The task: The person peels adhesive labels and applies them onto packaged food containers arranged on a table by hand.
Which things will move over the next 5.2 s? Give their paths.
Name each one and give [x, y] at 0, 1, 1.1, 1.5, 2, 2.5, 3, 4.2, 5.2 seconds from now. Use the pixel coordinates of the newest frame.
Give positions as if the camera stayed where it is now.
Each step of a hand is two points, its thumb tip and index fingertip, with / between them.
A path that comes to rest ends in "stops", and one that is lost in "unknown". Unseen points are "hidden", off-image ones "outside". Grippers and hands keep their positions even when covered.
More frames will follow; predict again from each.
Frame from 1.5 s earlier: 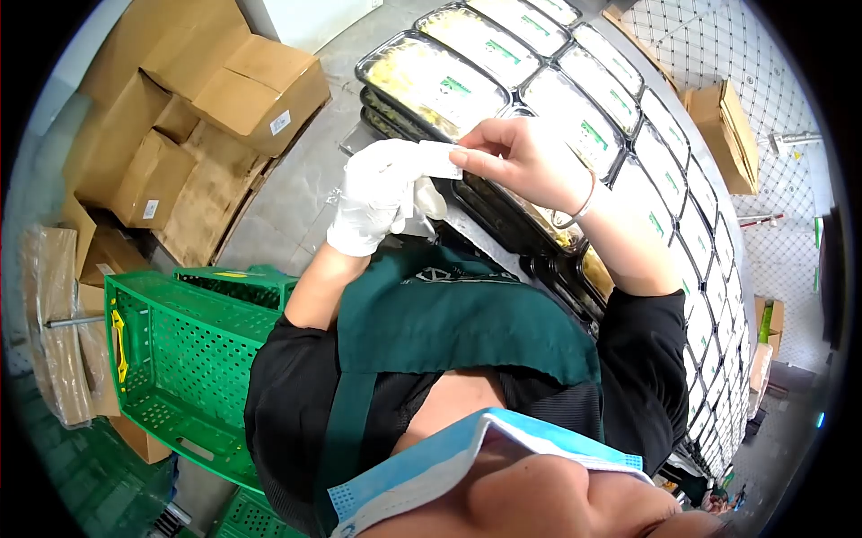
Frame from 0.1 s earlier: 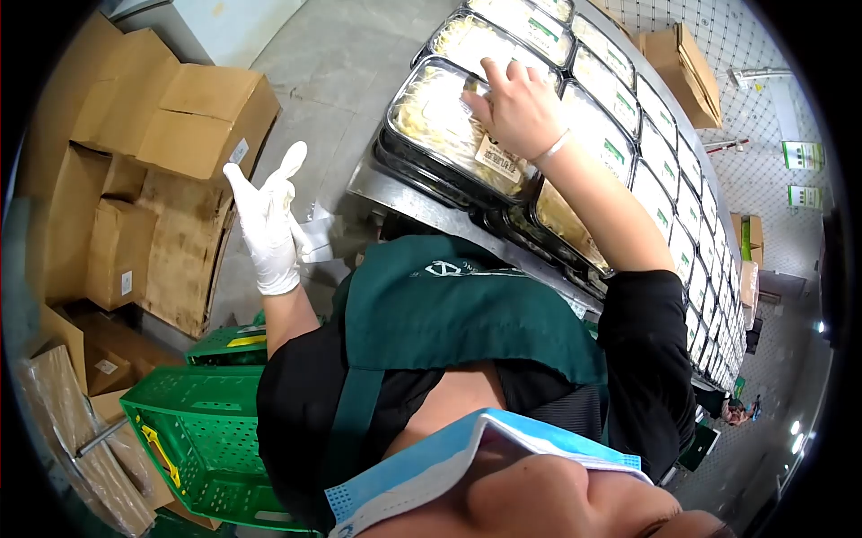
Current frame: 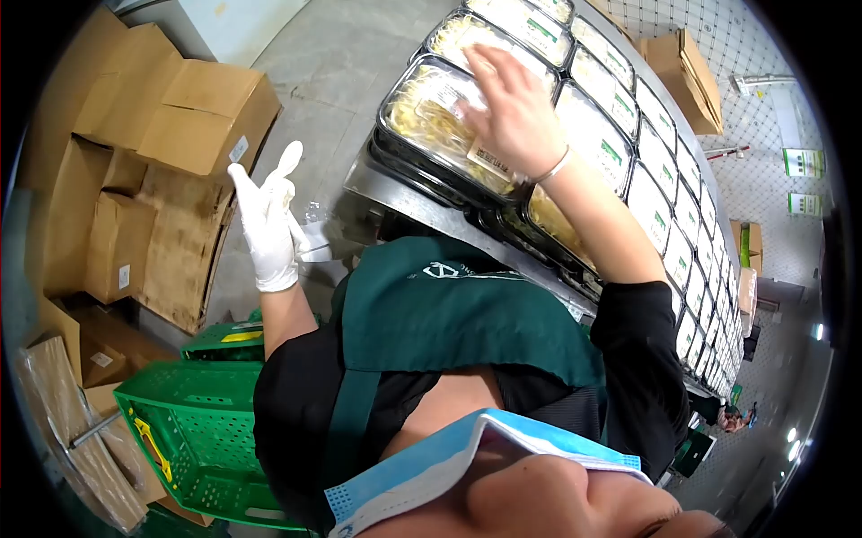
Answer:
long white label strip: [310, 239] [505, 436] [498, 442] [511, 426] [501, 394] [487, 417] [482, 423] [453, 414] [434, 371]
sheet of small stickers: hidden [585, 329] [585, 329] [585, 329] [588, 327] [590, 325] [592, 323] [566, 299] [490, 340]
left hand: [282, 184]/[235, 162] [519, 430]/[524, 390] [506, 435]/[508, 408] [491, 432]/[483, 414] [480, 425]/[469, 416] [464, 444]/[452, 433] [458, 438]/[451, 427] [438, 428]/[434, 421] [431, 379]/[431, 373]
right hand: [454, 108]/[468, 57] [502, 445]/[507, 430] [504, 445]/[504, 439] [540, 345]/[539, 334] [582, 296]/[588, 285] [573, 291]/[578, 281] [585, 320]/[586, 319] [540, 321]/[546, 305] [521, 319]/[527, 314]

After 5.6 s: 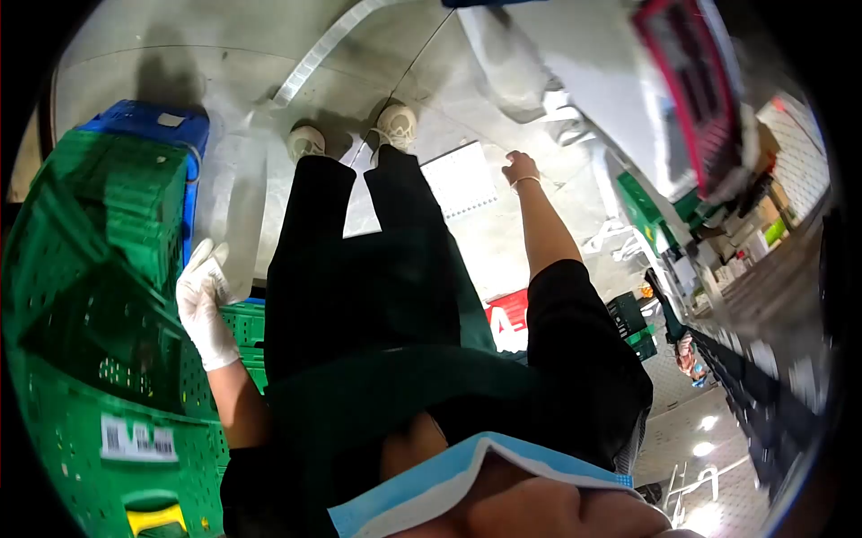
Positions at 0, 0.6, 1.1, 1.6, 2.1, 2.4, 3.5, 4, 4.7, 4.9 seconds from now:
long white label strip: [240, 215] [262, 117] [272, 178] [264, 236] outside hidden hidden hidden hidden hidden
sheet of small stickers: [458, 182] [455, 136] [574, 224] [749, 112] hidden hidden hidden hidden hidden hidden
left hand: [209, 275]/[204, 247] [262, 163]/[256, 157] [289, 241]/[296, 230] [271, 303]/[277, 284] outside unknown
right hand: [505, 165]/[508, 153] [468, 157]/[468, 156] [566, 247]/[558, 235] [748, 172]/[745, 170] outside unknown

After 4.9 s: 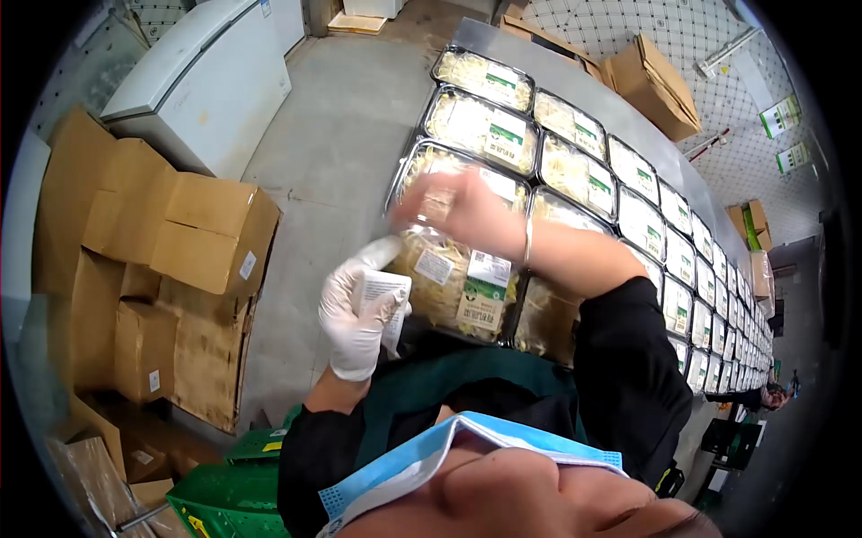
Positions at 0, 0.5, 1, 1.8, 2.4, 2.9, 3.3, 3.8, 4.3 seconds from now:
long white label strip: [387, 299] [406, 317] [483, 333] [536, 345] [543, 360] [560, 393] [550, 419] [598, 421] [622, 423]
left hand: [376, 285]/[369, 284] [393, 306]/[396, 270] [479, 323]/[478, 299] [535, 336]/[542, 324] [553, 356]/[551, 338] [562, 379]/[567, 379] [560, 411]/[557, 391] [610, 415]/[604, 410] [626, 415]/[625, 411]
right hand: [406, 224]/[397, 210] [480, 86]/[490, 85] [559, 99]/[566, 101] [580, 162]/[584, 159] [577, 294]/[578, 288] [579, 356]/[571, 330] [553, 318]/[561, 308] [623, 389]/[626, 380] [638, 414]/[638, 401]

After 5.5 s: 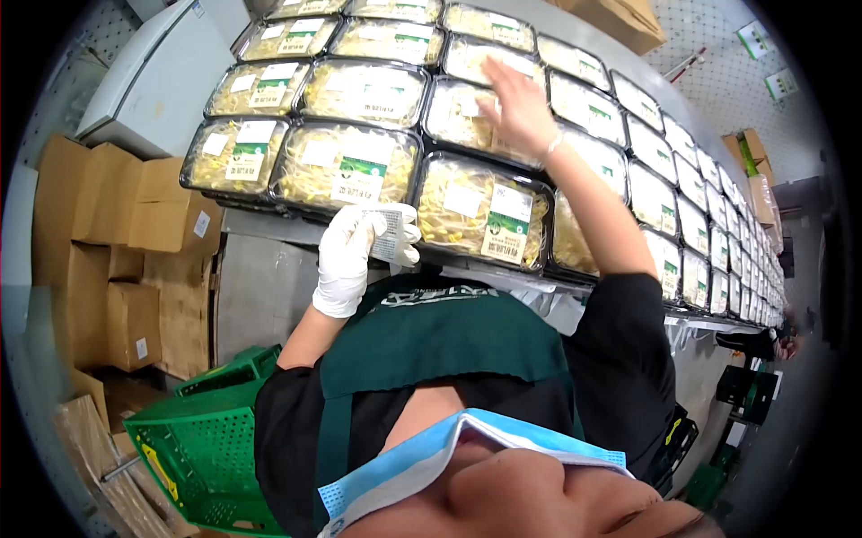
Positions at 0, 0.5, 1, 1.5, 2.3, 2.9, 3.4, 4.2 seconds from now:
long white label strip: [387, 235] [376, 226] [390, 234] [413, 231] [421, 225] [433, 206] [428, 204] [477, 271]
small white label: hidden hidden [484, 90] [481, 97] [475, 107] stops
small white label: hidden hidden hidden hidden hidden [422, 173] [474, 15] [476, 15]
left hand: [376, 218]/[392, 208] [360, 207]/[377, 219] [375, 224]/[384, 214] [403, 217]/[413, 190] [417, 189]/[415, 161] [426, 181]/[427, 181] [423, 205]/[428, 165] [417, 307]/[416, 256]
right hand: [475, 105]/[486, 71] [457, 133]/[466, 111] [493, 85]/[494, 89] [467, 141]/[470, 96] [497, 52]/[512, 52] [449, 166]/[451, 157] [491, 10]/[503, 1] [555, 49]/[558, 42]

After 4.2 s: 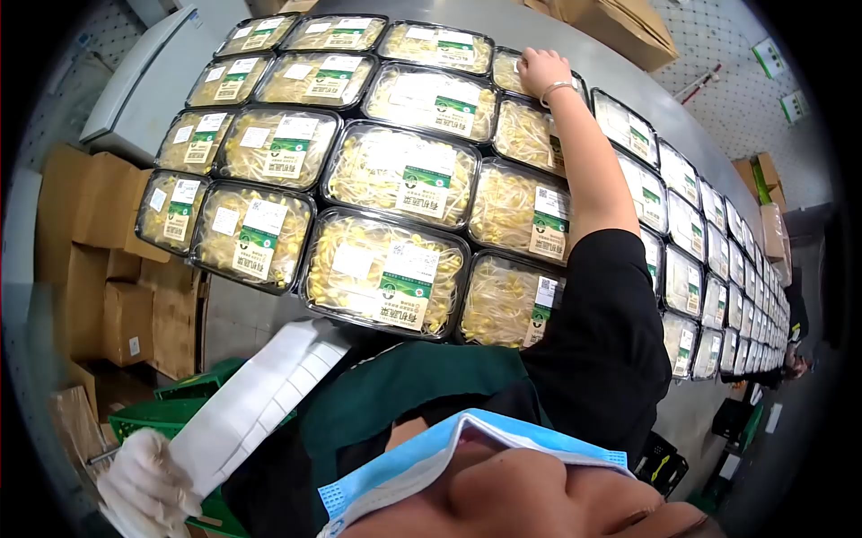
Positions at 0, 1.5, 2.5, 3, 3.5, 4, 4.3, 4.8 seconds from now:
long white label strip: [256, 403] [336, 365] [337, 384] [334, 385] [334, 394] [414, 393] [396, 416] [364, 411]
left hand: [185, 432]/[177, 400] [318, 326]/[312, 286] [317, 358]/[323, 348] [306, 364]/[311, 350] [320, 380]/[316, 359] [414, 385]/[411, 386] [394, 403]/[405, 393] [345, 402]/[349, 393]
right hand: [518, 66]/[526, 57] [507, 77]/[522, 54] [563, 87]/[575, 72] [501, 82]/[528, 67] [496, 83]/[508, 65] [449, 373]/[450, 368] [509, 196]/[520, 184] [521, 88]/[526, 67]

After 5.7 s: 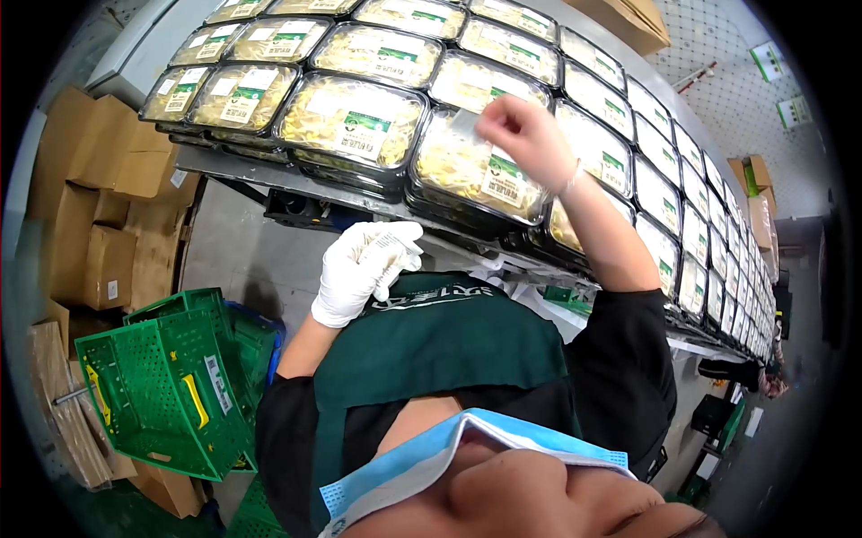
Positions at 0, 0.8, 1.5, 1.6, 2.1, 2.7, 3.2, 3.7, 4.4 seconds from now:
long white label strip: [391, 258] [428, 297] [512, 199] [583, 267] [562, 276] [571, 225] [565, 215] [545, 216] [612, 279]
small white label: [466, 124] hidden hidden hidden [473, 142] stops
left hand: [395, 248]/[403, 229] [442, 275]/[449, 268] [528, 152]/[531, 140] [598, 241]/[595, 216] [570, 256]/[572, 249] [577, 224]/[574, 211] [564, 205]/[569, 196] [538, 214]/[543, 202] [607, 280]/[615, 265]
right hand: [478, 128]/[484, 129] [596, 198]/[602, 200] [613, 241]/[619, 197] [616, 266]/[609, 224] [593, 135]/[598, 133] [602, 133]/[598, 124] [583, 105]/[571, 91] [580, 39]/[582, 37] [578, 45]/[579, 41]

